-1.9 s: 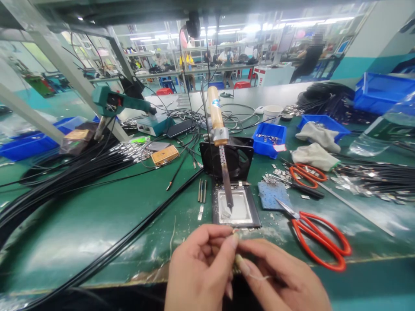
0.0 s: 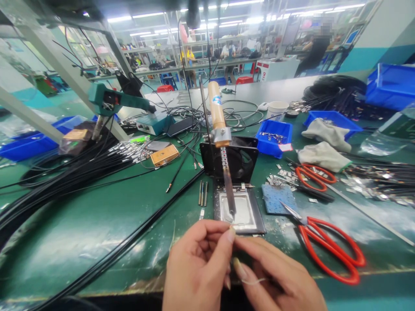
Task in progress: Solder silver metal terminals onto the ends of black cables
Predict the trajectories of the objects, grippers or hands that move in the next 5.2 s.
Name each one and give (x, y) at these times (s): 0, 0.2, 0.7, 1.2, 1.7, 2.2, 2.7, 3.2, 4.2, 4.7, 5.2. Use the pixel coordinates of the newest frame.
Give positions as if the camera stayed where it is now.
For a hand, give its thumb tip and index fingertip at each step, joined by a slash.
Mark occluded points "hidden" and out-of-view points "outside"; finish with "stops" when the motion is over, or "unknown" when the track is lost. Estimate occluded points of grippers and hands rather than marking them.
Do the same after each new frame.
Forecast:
black cable with silver terminal: (232, 229) (232, 228) (233, 229) (233, 229) (233, 229) (232, 231) (232, 230) (232, 231) (232, 230) (230, 239) (238, 250)
thin solder wire: (255, 282) (256, 281) (256, 281) (256, 281) (256, 282) (256, 283) (256, 283) (256, 284) (256, 282) (253, 285) (271, 299)
left hand: (239, 231)/(234, 232) (239, 227)/(235, 232) (239, 228)/(237, 233) (239, 226)/(237, 233) (238, 228)/(236, 234) (238, 230)/(236, 235) (235, 228)/(236, 233) (238, 230)/(235, 237) (237, 229)/(235, 234) (236, 237)/(232, 241) (235, 256)/(240, 262)
right hand: (240, 268)/(228, 240) (240, 268)/(229, 239) (241, 267)/(229, 241) (241, 267)/(229, 240) (242, 268)/(229, 241) (242, 269)/(228, 242) (241, 270)/(228, 245) (240, 272)/(229, 243) (240, 269)/(229, 242) (239, 272)/(227, 251) (249, 275)/(238, 256)

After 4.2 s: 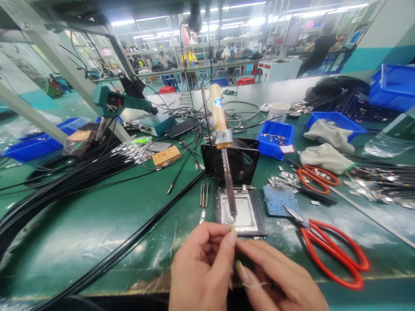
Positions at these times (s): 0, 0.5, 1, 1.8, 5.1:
black cable with silver terminal: (233, 232) (231, 241) (239, 252) (235, 231) outside
thin solder wire: (257, 285) (254, 288) (272, 302) (258, 282) hidden
left hand: (238, 231)/(236, 236) (237, 239)/(233, 243) (236, 258)/(241, 265) (239, 234)/(239, 240) outside
right hand: (241, 272)/(230, 244) (240, 274)/(228, 253) (250, 278)/(239, 258) (244, 271)/(232, 241) outside

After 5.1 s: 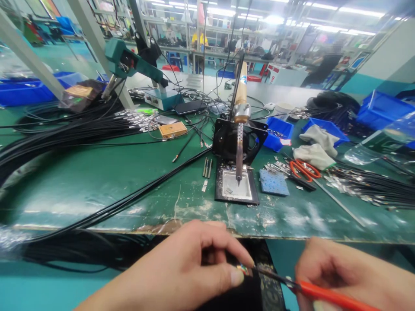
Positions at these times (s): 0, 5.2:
black cable with silver terminal: (242, 270) (227, 292)
left hand: (242, 272)/(257, 270) (223, 303)/(240, 274)

